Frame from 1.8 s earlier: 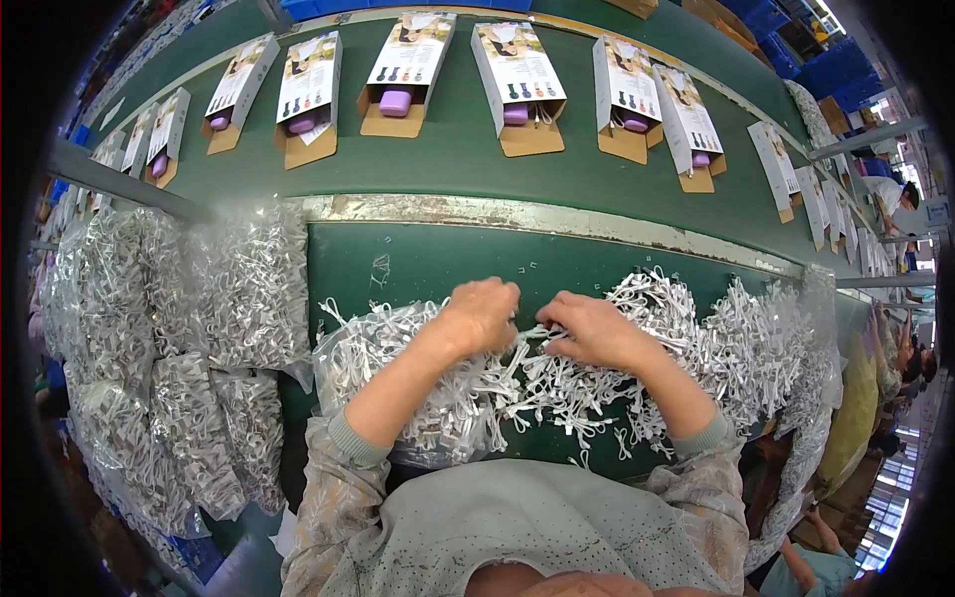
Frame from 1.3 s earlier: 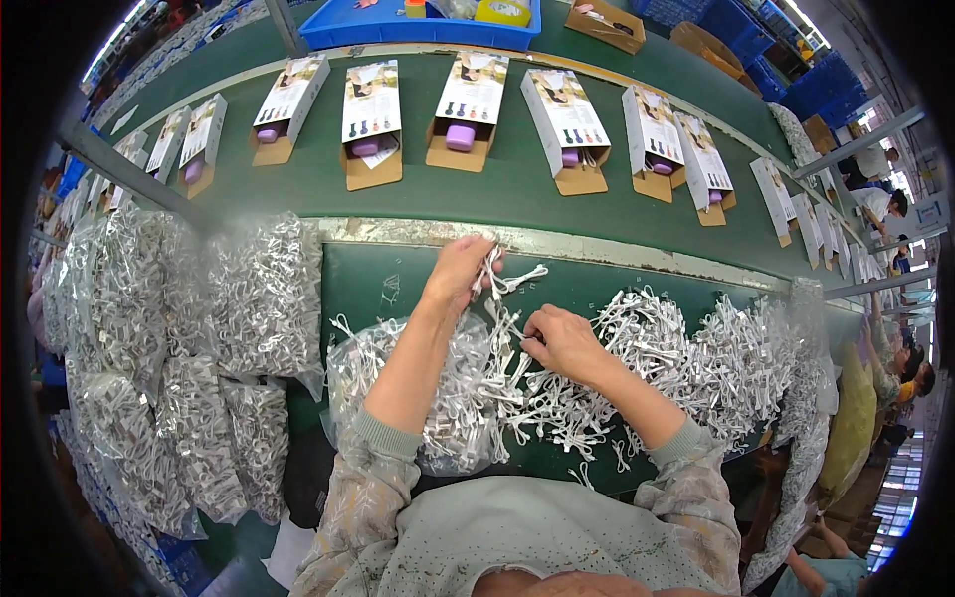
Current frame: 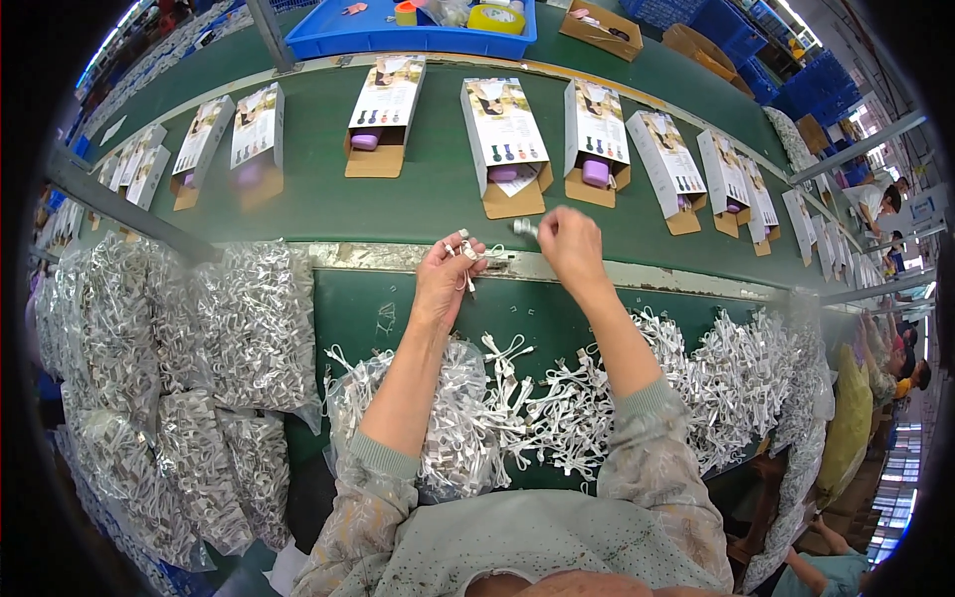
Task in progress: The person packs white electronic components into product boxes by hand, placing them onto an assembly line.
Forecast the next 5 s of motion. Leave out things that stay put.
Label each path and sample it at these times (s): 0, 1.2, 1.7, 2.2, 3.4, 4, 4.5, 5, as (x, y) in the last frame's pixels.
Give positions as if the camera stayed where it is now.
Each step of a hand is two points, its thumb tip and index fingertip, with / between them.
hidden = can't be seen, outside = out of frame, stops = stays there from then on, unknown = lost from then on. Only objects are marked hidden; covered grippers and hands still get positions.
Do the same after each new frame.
white coiled USB cable: (525, 227) (615, 201) hidden hidden hidden hidden hidden hidden
white coiled USB cable: (467, 261) (428, 261) (420, 264) (440, 169) (514, 169) hidden hidden hidden
white coiled USB cable: (489, 255) (492, 150) hidden hidden hidden hidden hidden hidden
white coiled USB cable: (507, 351) (507, 351) (507, 351) (507, 351) (445, 177) hidden hidden hidden
white coiled USB cable: hidden hidden hidden hidden (412, 335) (400, 344) (323, 214) (370, 215)
left hand: (470, 250)/(464, 235) (423, 243)/(423, 232) (409, 234)/(412, 220) (382, 240)/(397, 232) (340, 239)/(353, 236) (315, 235)/(326, 231) (282, 244)/(288, 239) (285, 245)/(293, 243)
right hand: (546, 225)/(550, 227) (492, 156)/(505, 155) (429, 267)/(436, 271) (452, 176)/(462, 181) (398, 190)/(408, 193) (406, 345)/(418, 339) (324, 219)/(336, 221) (391, 434)/(350, 398)

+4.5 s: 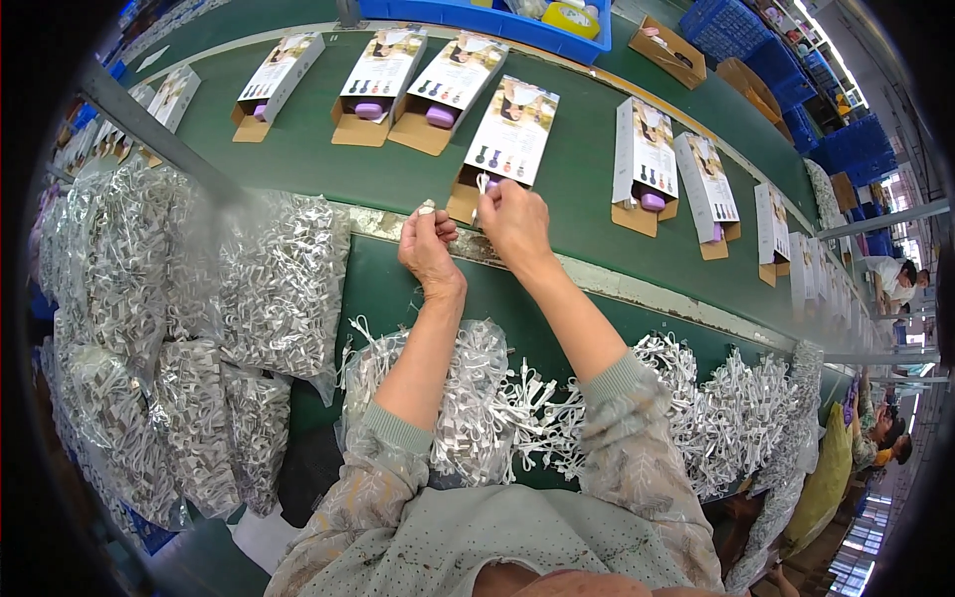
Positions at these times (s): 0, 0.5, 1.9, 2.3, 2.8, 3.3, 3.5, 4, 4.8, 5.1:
white coiled USB cable: (482, 191) (535, 207) hidden hidden hidden hidden hidden hidden hidden hidden
white coiled USB cable: hidden hidden (778, 193) (771, 184) (823, 229) (823, 229) hidden hidden hidden hidden
white coiled USB cable: hidden hidden (699, 257) (699, 257) (769, 286) (766, 230) hidden hidden hidden hidden
white coiled USB cable: hidden hidden (583, 277) (583, 277) (583, 277) (583, 277) (583, 277) (591, 278) (723, 236) hidden
white coiled USB cable: hidden hidden hidden hidden hidden hidden hidden hidden (675, 315) (660, 290)
left hand: (424, 210)/(429, 206) (425, 212)/(431, 211) (514, 180)/(514, 178) (546, 178)/(544, 176) (576, 188)/(574, 185) (584, 183)/(582, 181) (563, 187)/(563, 185) (650, 295)/(649, 289) (669, 326)/(662, 320) (654, 298)/(648, 296)
right hand: (486, 197)/(495, 202) (521, 428)/(490, 390) (720, 206)/(711, 214) (711, 199)/(708, 203) (759, 290)/(761, 287) (752, 240)/(752, 244) (727, 209)/(730, 213) (664, 305)/(667, 298) (748, 249)/(750, 246) (678, 340)/(678, 332)

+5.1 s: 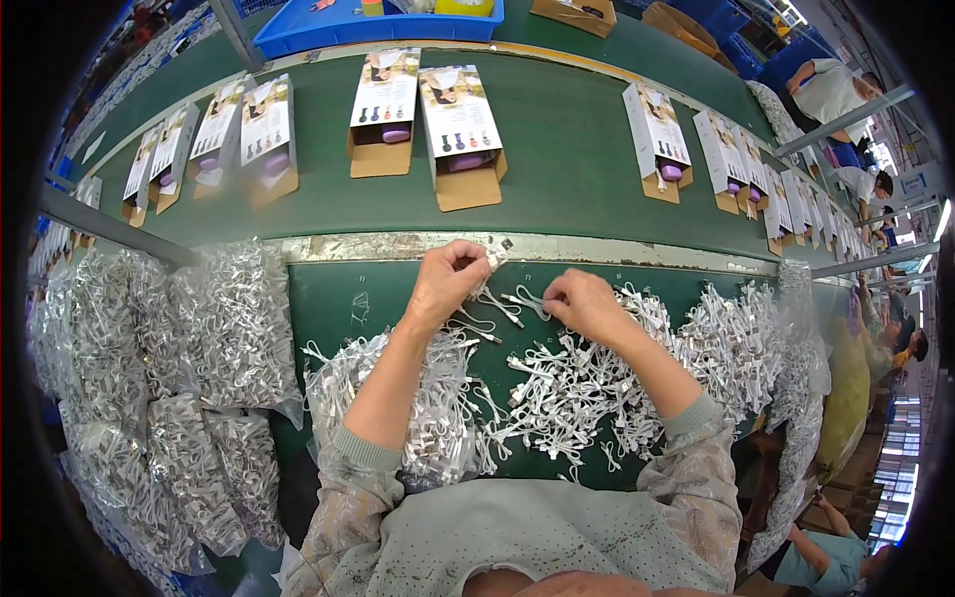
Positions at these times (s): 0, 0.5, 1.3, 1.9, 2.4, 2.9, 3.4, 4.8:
white coiled USB cable: (528, 301) (489, 185) hidden hidden hidden hidden hidden hidden
white coiled USB cable: (495, 254) (450, 234) (489, 157) hidden hidden hidden hidden hidden
white coiled USB cable: (483, 284) (439, 260) (431, 232) (404, 240) (525, 180) (561, 180) hidden hidden
white coiled USB cable: (503, 309) (503, 309) (503, 309) (503, 309) (503, 309) (503, 309) (503, 287) (682, 166)
left hand: (487, 264)/(484, 264) (441, 241)/(439, 250) (425, 221)/(430, 222) (399, 239)/(408, 235) (435, 236)/(441, 230) (454, 296)/(466, 274) (447, 306)/(451, 303) (663, 195)/(655, 181)
right hand: (548, 304)/(551, 294) (512, 194)/(517, 200) (500, 167)/(502, 175) (486, 181)/(501, 164) (531, 187)/(530, 189) (560, 172)/(553, 182) (518, 303)/(526, 296) (695, 170)/(700, 168)

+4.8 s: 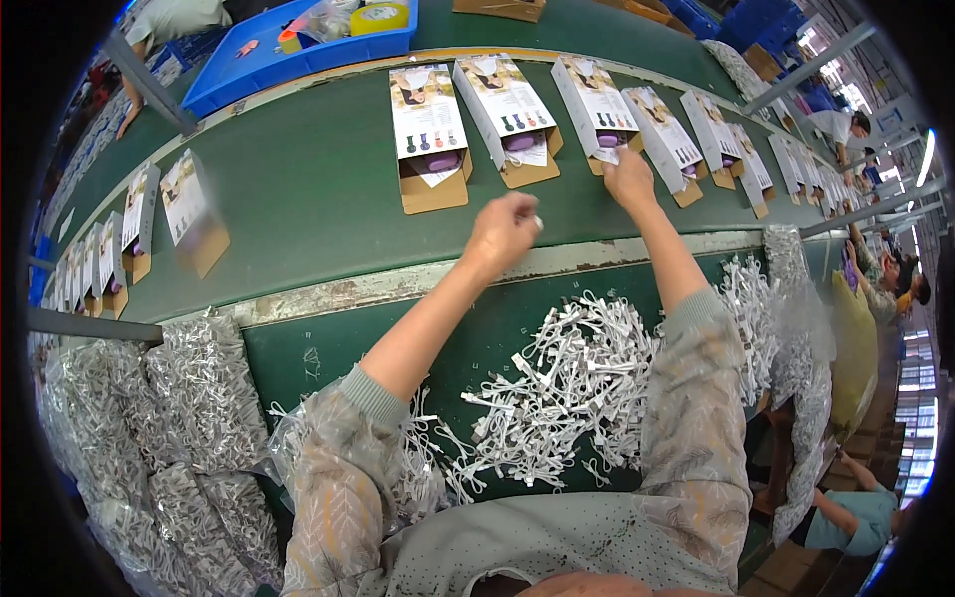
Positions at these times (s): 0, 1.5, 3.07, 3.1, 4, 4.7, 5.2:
white coiled USB cable: hidden (391, 424) (248, 315) (253, 306) (330, 261) hidden hidden
white coiled USB cable: hidden hidden (386, 442) (385, 435) (366, 358) (348, 293) (348, 293)
white coiled USB cable: hidden hidden hidden hidden (380, 419) (312, 379) (293, 285)
white coiled USB cable: hidden hidden hidden hidden (362, 448) (327, 438) (312, 415)
left hand: (539, 230)/(531, 209) (392, 393)/(385, 366) (273, 296)/(271, 291) (278, 289)/(275, 282) (365, 449)/(363, 444) (319, 419)/(324, 422) (296, 403)/(303, 386)
right hand: (603, 170)/(613, 164) (535, 236)/(554, 219) (413, 456)/(420, 447) (410, 449)/(419, 440) (387, 363)/(393, 361) (320, 353)/(326, 323) (323, 306)/(325, 290)

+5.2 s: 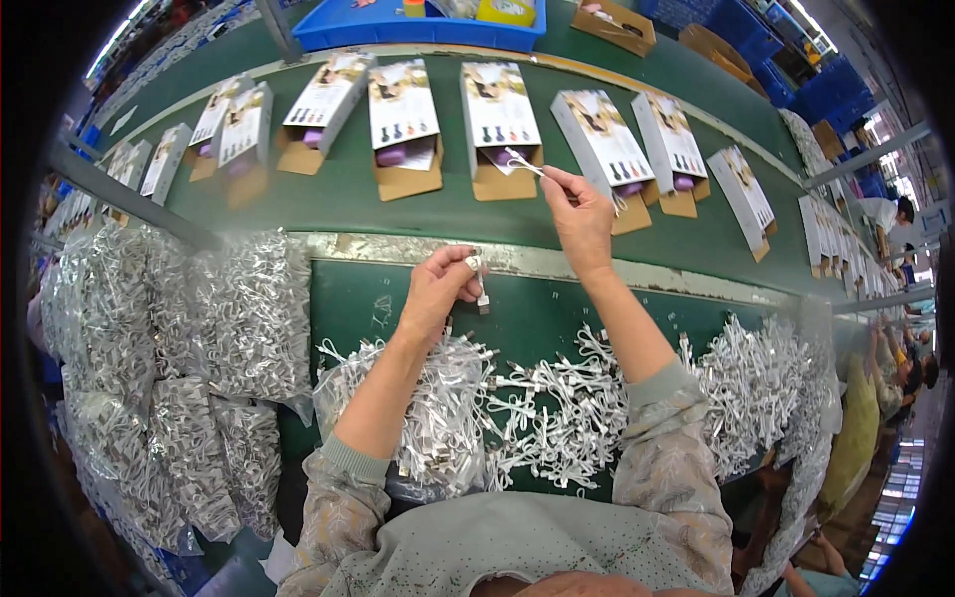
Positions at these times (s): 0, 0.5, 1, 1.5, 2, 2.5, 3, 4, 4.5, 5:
white coiled USB cable: (522, 161) (556, 179) hidden hidden hidden hidden hidden hidden hidden hidden
white coiled USB cable: (479, 281) (478, 173) hidden hidden hidden hidden hidden hidden hidden hidden
white coiled USB cable: hidden hidden hidden (506, 285) (465, 165) (463, 148) (463, 148) hidden hidden hidden
white coiled USB cable: hidden hidden hidden (495, 300) (462, 259) (455, 262) (513, 173) hidden hidden hidden
white coiled USB cable: hidden hidden hidden (477, 294) (447, 273) (438, 269) (406, 249) (518, 151) (548, 145) hidden
white coiled USB cable: hidden hidden hidden hidden (377, 294) (350, 286) (322, 273) (357, 232) (386, 224) (618, 211)
left hand: (473, 262)/(476, 254) (484, 197)/(486, 188) (541, 303)/(549, 256) (475, 304)/(483, 295) (452, 278)/(455, 265) (442, 274)/(444, 260) (402, 264)/(405, 255) (421, 248)/(422, 242) (440, 257)/(437, 241) (587, 234)/(597, 214)
right hand: (547, 184)/(547, 176) (562, 200)/(561, 192) (594, 306)/(606, 279) (541, 299)/(538, 305) (480, 173)/(479, 182) (464, 235)/(466, 237) (523, 170)/(521, 178) (525, 162)/(522, 164) (553, 150)/(558, 153) (653, 261)/(657, 247)

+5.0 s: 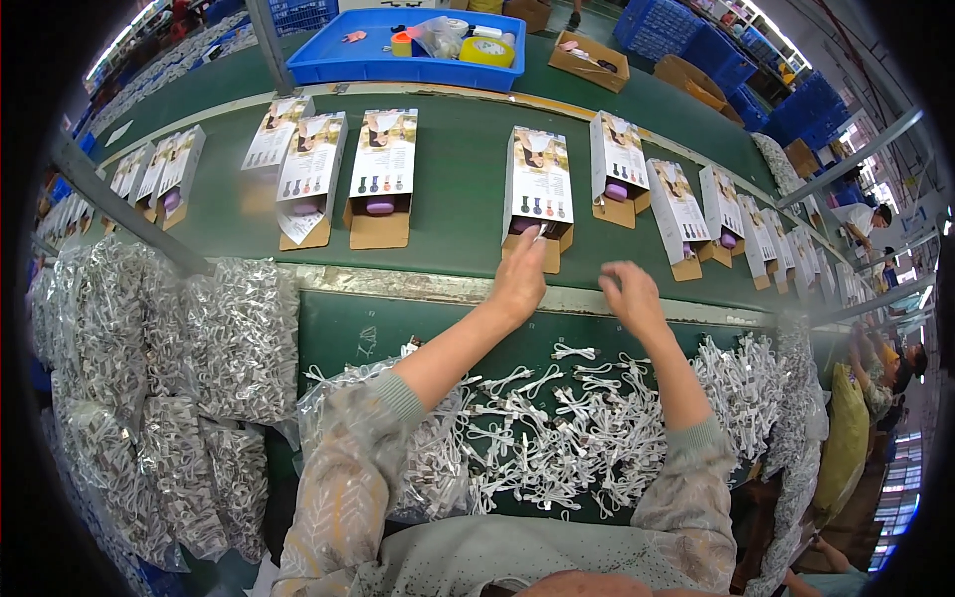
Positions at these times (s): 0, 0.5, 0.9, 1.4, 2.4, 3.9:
white coiled USB cable: (537, 234) (572, 226) (572, 226) (572, 226) (572, 226) hidden
white coiled USB cable: hidden (557, 306) (537, 316) (425, 219) hidden hidden
white coiled USB cable: (575, 352) (562, 348) (552, 336) (522, 224) (580, 223) hidden
left hand: (531, 260)/(541, 239) (533, 327)/(543, 314) (519, 311)/(519, 307) (428, 231)/(416, 230) (390, 315)/(383, 313) (371, 400)/(378, 375)
right hand: (602, 284)/(607, 270) (570, 351)/(578, 346) (567, 341)/(574, 340) (529, 230)/(533, 231) (476, 382)/(480, 374) (424, 387)/(436, 377)

